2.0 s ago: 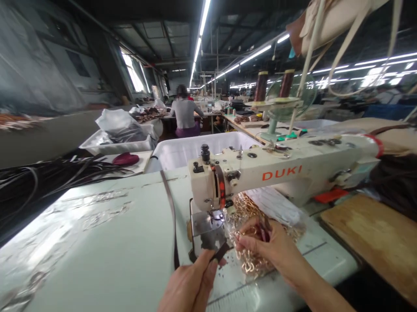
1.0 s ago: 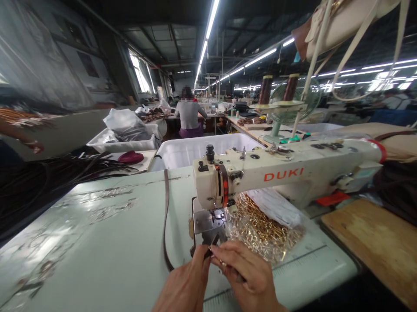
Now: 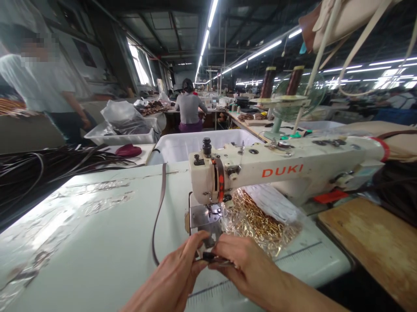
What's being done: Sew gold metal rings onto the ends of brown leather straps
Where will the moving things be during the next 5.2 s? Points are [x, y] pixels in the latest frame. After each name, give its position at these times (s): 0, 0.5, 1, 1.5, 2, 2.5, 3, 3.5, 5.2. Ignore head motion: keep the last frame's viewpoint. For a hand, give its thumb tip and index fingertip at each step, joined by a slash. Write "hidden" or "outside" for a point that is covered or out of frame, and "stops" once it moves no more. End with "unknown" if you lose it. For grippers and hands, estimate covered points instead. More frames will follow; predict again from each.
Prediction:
brown leather strap: [207, 257] [206, 253] [199, 245] [202, 221] [198, 216] [210, 217] [211, 218] [210, 214] [205, 211]
gold metal ring clasp: [214, 255] [213, 253] [216, 246] [215, 241] [214, 237] [213, 231] [214, 228] [212, 223] hidden
dark metal thread snips: [223, 263] [224, 256] [231, 253] hidden hidden hidden hidden hidden hidden
left hand: [199, 262]/[213, 245] [205, 255]/[210, 258] [206, 243]/[207, 248] [200, 225]/[203, 227] [201, 232]/[205, 231] [203, 218]/[210, 215] [204, 218]/[209, 219] [203, 216]/[209, 217] [202, 210]/[207, 213]
right hand: [211, 265]/[212, 268] [214, 260]/[216, 262] [212, 250]/[220, 256] [213, 231]/[208, 233] [214, 228]/[209, 230] [217, 221]/[212, 220] [217, 219]/[217, 223] [223, 211]/[222, 216] [226, 217]/[215, 213]

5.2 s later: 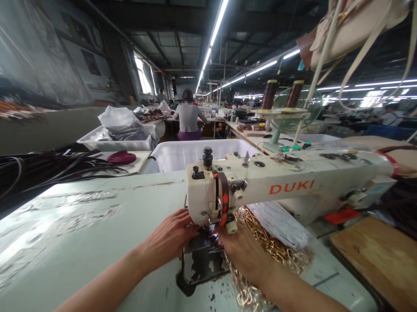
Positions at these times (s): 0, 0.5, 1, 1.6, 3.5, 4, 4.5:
brown leather strap: [203, 231] [208, 233] [207, 231] [210, 252] [208, 269] [209, 270] [209, 266]
left hand: [199, 231]/[205, 235] [201, 235]/[208, 234] [201, 235]/[207, 233] [211, 269]/[221, 279] [199, 270]/[212, 244] [199, 272]/[213, 247] [202, 247]/[203, 239]
right hand: [227, 240]/[214, 234] [223, 227]/[221, 232] [225, 227]/[222, 231] [214, 229]/[215, 229] unknown

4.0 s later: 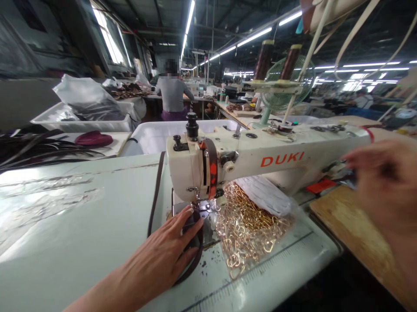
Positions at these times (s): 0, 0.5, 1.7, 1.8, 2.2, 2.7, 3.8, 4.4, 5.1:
brown leather strap: [199, 241] [199, 238] [202, 232] [201, 231] [200, 229] [201, 235] [202, 237] [200, 233] [203, 240]
dark metal thread snips: hidden hidden [211, 219] [211, 219] [214, 225] [215, 222] [223, 230] [220, 229] [220, 237]
left hand: [190, 244]/[203, 221] [191, 222]/[192, 215] [193, 252]/[206, 223] [189, 250]/[206, 225] [189, 249]/[205, 229] [190, 256]/[208, 237] [198, 260]/[214, 244] [201, 256]/[220, 244] [196, 266]/[219, 247]
right hand: [345, 154]/[337, 155] [208, 216]/[202, 206] [212, 216]/[204, 215] [213, 216]/[202, 216] [213, 220]/[204, 224] [216, 223]/[204, 223] [225, 232]/[217, 239] [222, 230]/[204, 228] [226, 238]/[210, 242]

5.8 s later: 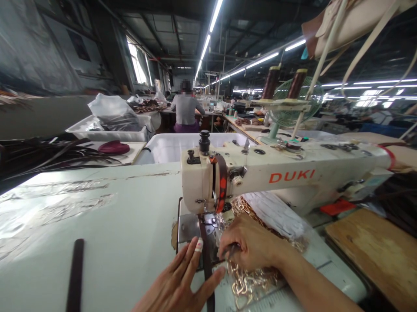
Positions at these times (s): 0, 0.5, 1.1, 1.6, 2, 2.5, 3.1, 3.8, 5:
brown leather strap: [207, 260] [208, 259] [208, 260] [207, 260] [207, 258] [209, 259] [211, 262] [204, 234] [196, 222]
dark metal thread snips: [231, 250] [227, 248] [227, 239] [227, 240] [227, 240] [227, 240] [227, 240] stops
left hand: [201, 290]/[225, 269] [194, 284]/[225, 268] [190, 282]/[223, 267] [209, 300]/[224, 268] [212, 307]/[224, 269] [203, 294]/[215, 263] [216, 304]/[212, 260] [204, 237]/[206, 232] [188, 226]/[200, 222]
right hand: [231, 257]/[219, 262] [232, 248]/[223, 250] [233, 239]/[227, 242] [233, 239]/[230, 242] [233, 239]/[228, 242] [233, 238]/[228, 241] [232, 238]/[227, 241] [229, 237]/[230, 241] [230, 236]/[229, 239]

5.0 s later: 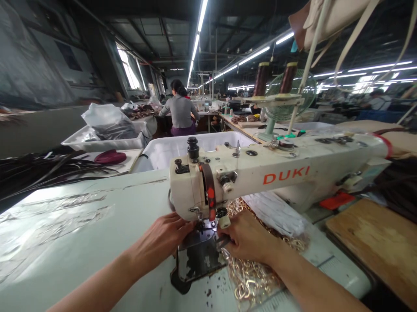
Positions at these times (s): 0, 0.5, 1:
brown leather strap: [195, 227] [191, 231] [184, 265]
left hand: [187, 232]/[199, 227] [172, 236]/[196, 226] [190, 282]/[202, 236]

